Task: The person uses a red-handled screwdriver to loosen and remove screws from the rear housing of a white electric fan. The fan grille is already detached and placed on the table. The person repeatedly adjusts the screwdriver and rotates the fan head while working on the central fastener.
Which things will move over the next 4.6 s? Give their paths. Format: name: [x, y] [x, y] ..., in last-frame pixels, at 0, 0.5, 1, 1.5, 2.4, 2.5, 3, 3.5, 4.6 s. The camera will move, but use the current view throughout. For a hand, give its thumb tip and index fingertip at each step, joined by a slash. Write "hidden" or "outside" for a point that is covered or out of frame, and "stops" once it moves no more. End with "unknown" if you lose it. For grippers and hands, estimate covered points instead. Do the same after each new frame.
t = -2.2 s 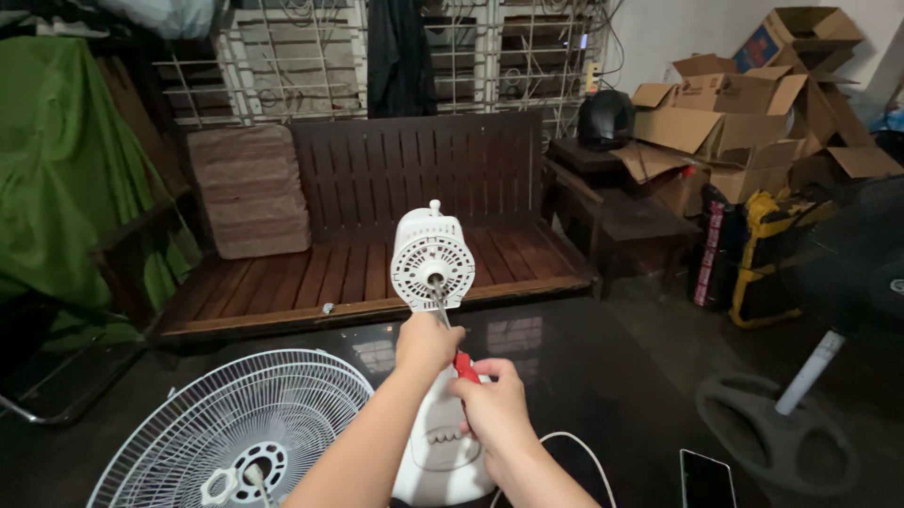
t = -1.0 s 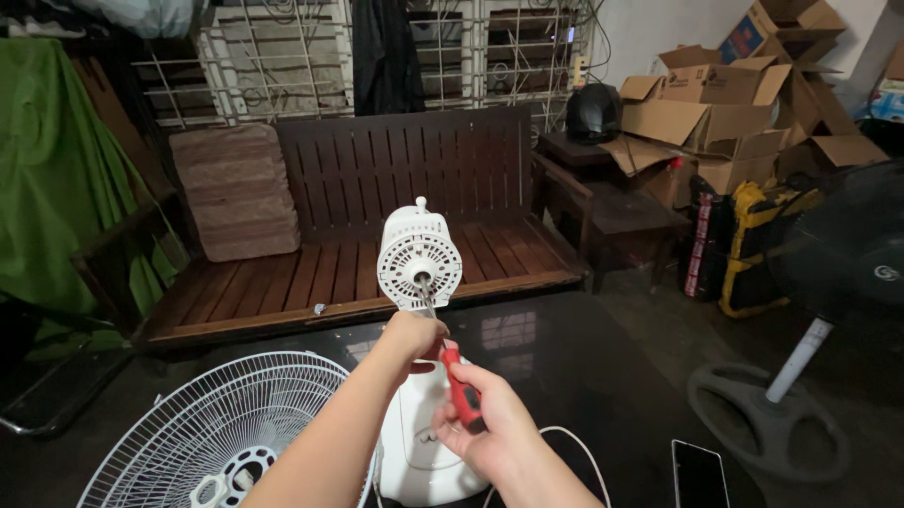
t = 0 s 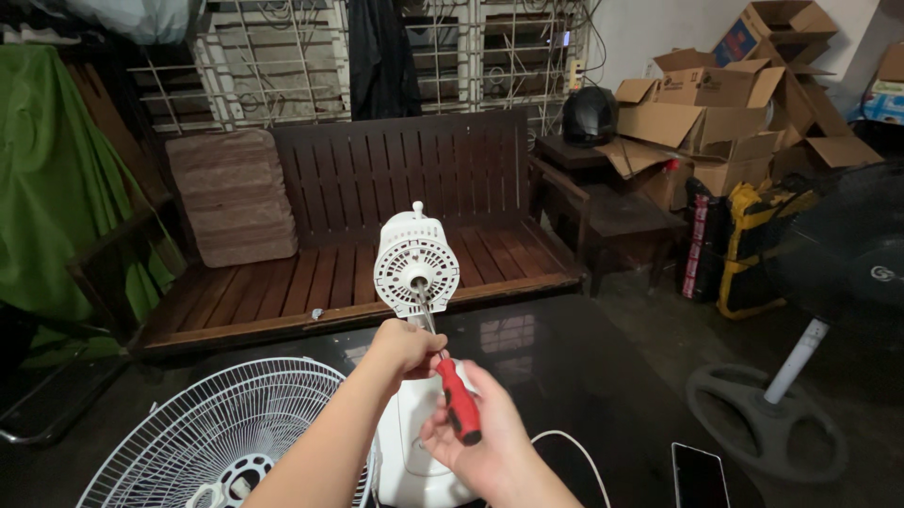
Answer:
red-handled screwdriver: [446, 370] [448, 368] [445, 365] [443, 367] [447, 370] [446, 370] [448, 376] [447, 386] outside
left hand: [444, 339]/[440, 346] [446, 338]/[439, 347] [439, 335]/[442, 343] [438, 337]/[443, 344] [439, 341]/[444, 348] [439, 342]/[445, 351] [440, 343]/[447, 353] [440, 350]/[444, 358] [268, 504]/outside
right hand: [467, 374]/[444, 386] [449, 371]/[441, 372] [457, 371]/[443, 367] [464, 379]/[433, 369] [458, 373]/[439, 366] [457, 373]/[439, 366] [459, 381]/[440, 380] [461, 392]/[445, 396] outside

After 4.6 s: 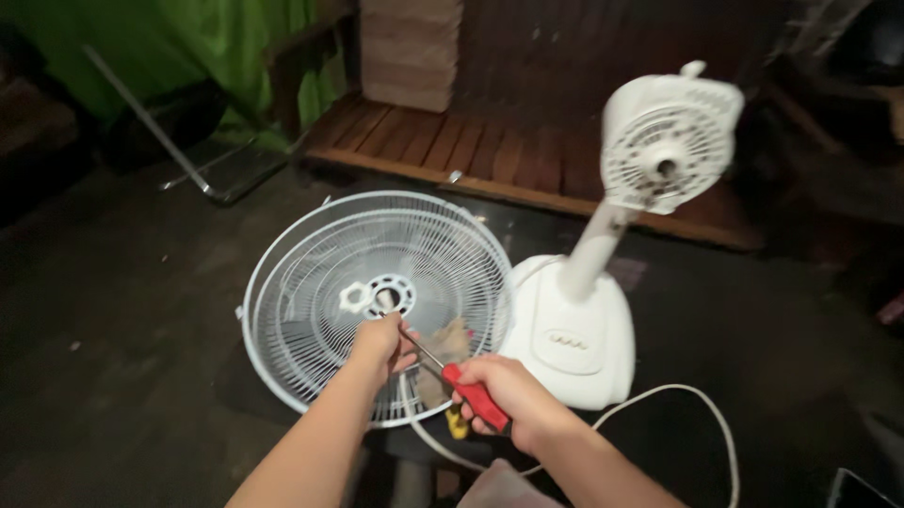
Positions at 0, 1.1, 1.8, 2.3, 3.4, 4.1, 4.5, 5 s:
red-handled screwdriver: [452, 375] [429, 374] [610, 281] [642, 261] [742, 189] [702, 129] [708, 127] [722, 134]
white electric fan motor head: [668, 143] [668, 143] [669, 124] [651, 137] [656, 141] [627, 164] [630, 166] [634, 174]
left hand: [401, 315]/[408, 327] [357, 321]/[378, 327] [632, 153]/[632, 130] [652, 128]/[669, 66] [650, 131]/[669, 86] [649, 112]/[657, 117] [682, 133]/[668, 131] [676, 142]/[675, 133]
right hand: [468, 376]/[460, 378] [446, 376]/[437, 373] [621, 286]/[600, 293] [661, 290]/[649, 281] [728, 204]/[721, 203] [674, 141]/[689, 113] [685, 142]/[700, 109] [697, 152]/[711, 119]

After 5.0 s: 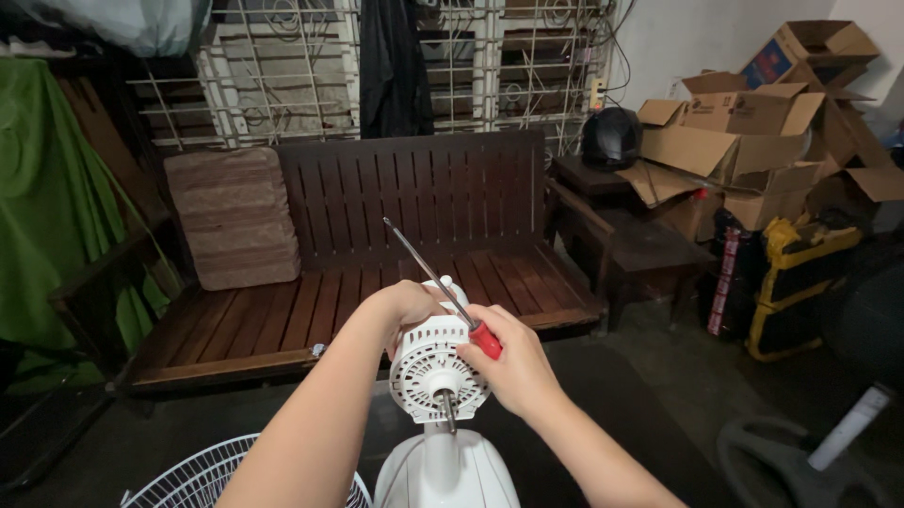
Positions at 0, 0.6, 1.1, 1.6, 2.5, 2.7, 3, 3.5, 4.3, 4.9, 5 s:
red-handled screwdriver: [476, 327] [491, 342] [489, 352] [500, 351] [487, 345] [494, 346] [508, 352] [493, 346] [470, 313] [483, 328] [482, 333]
left hand: [459, 322]/[461, 305] [443, 361]/[421, 315] [434, 364]/[418, 314] [431, 360]/[431, 313] [428, 364]/[417, 316] [434, 357]/[425, 309] [425, 354]/[412, 314] [420, 315]/[427, 302] [468, 316]/[453, 277] [466, 319]/[459, 298] [462, 309]/[457, 304]
right hand: [462, 350]/[465, 315] [464, 355]/[483, 350] [460, 356]/[487, 355] [469, 355]/[487, 359] [456, 361]/[484, 343] [463, 357]/[487, 341] [479, 362]/[497, 348] [481, 358]/[480, 335] [444, 326]/[456, 307] [449, 348]/[465, 316] [450, 358]/[470, 320]

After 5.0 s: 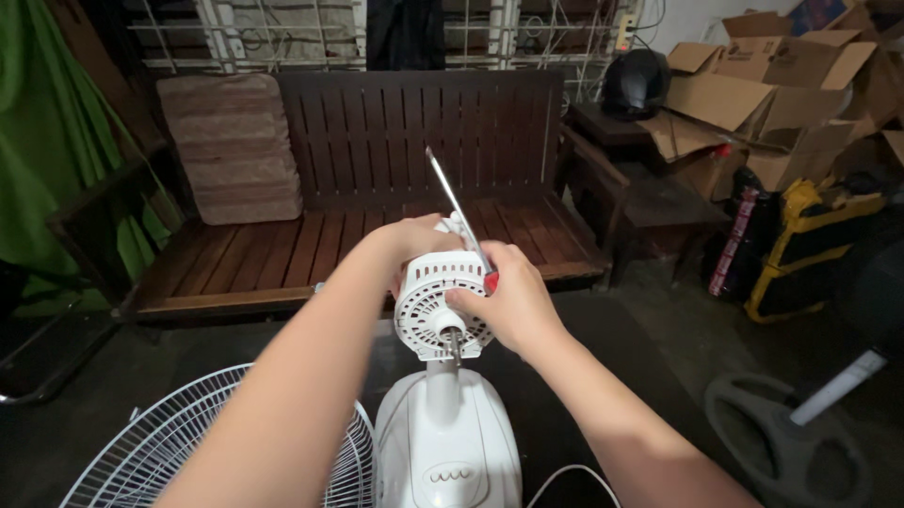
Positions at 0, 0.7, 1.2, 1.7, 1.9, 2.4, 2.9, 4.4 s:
red-handled screwdriver: [487, 272] [509, 289] [511, 300] [508, 316] [514, 314] [514, 326] [514, 308] [506, 300]
white electric fan motor head: [442, 296] [442, 291] [442, 273] stops
left hand: [467, 247]/[460, 242] [410, 295]/[408, 266] [420, 296]/[400, 270] [406, 317]/[398, 315] [411, 325]/[396, 319] [409, 327]/[393, 320] [408, 314]/[391, 299] [422, 285]/[403, 256]
right hand: [452, 296]/[474, 258] [475, 296]/[484, 283] [482, 289]/[499, 278] [479, 307]/[486, 313] [485, 300]/[486, 307] [487, 307]/[486, 308] [485, 298]/[486, 295] [480, 299]/[488, 277]

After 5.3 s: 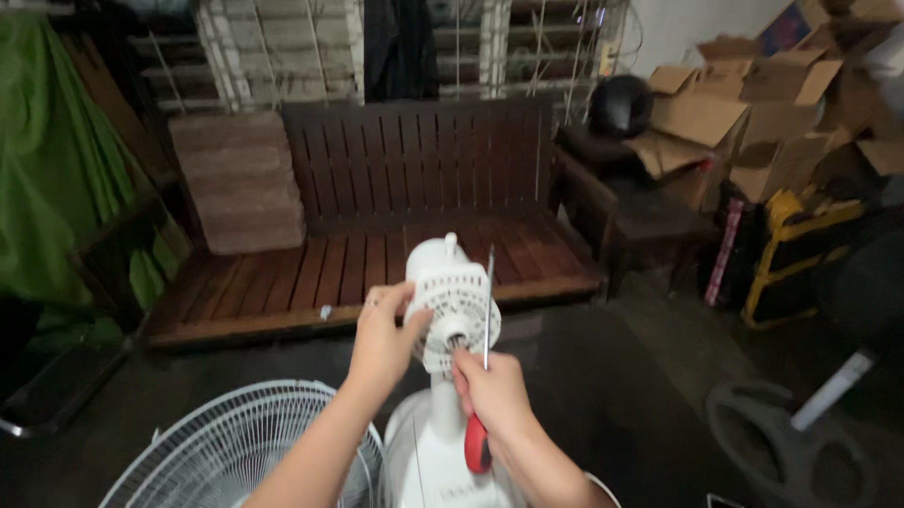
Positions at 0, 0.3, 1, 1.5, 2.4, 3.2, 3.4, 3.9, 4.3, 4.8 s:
red-handled screwdriver: [486, 367] [483, 342] [496, 324] [490, 320] [485, 323] [482, 323] [479, 322] [481, 321] [483, 321] [486, 334]
white electric fan motor head: [452, 306] [452, 301] [452, 295] [452, 291] [449, 290] [449, 288] [448, 288] [451, 287] [451, 290] [454, 296]
left hand: [427, 313]/[414, 286] [425, 294]/[414, 258] [423, 289]/[420, 244] [423, 285]/[421, 240] [420, 280]/[417, 237] [420, 280]/[416, 237] [419, 280]/[412, 236] [421, 284]/[410, 239] [422, 284]/[413, 239] [424, 294]/[413, 251]
right hand: [455, 352]/[453, 379] [455, 326]/[454, 351] [461, 312]/[457, 315] [448, 315]/[451, 310] [447, 314]/[451, 309] [445, 310]/[450, 310] [445, 308]/[450, 309] [447, 309]/[453, 309] [448, 313]/[455, 312] [451, 329]/[460, 323]

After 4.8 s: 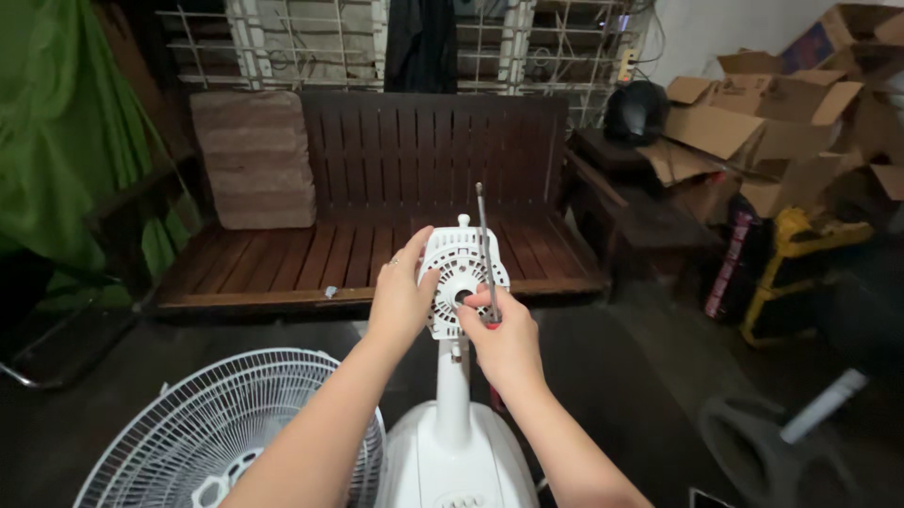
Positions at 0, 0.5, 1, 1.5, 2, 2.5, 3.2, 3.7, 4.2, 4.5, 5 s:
red-handled screwdriver: [494, 317] [492, 364] [487, 376] [431, 398] outside outside outside outside outside outside [415, 443]
white electric fan motor head: [463, 281] [463, 302] [461, 301] [469, 313] stops
left hand: [436, 275]/[429, 233] [433, 312]/[422, 268] [424, 327]/[413, 291] [367, 359]/[355, 326] [217, 502]/[222, 486] outside outside outside outside outside [366, 404]/[359, 359]
right hand: [461, 310]/[469, 305] [461, 366]/[470, 353] [455, 380]/[465, 358] [402, 393]/[406, 401] outside outside outside outside outside outside [392, 456]/[396, 418]

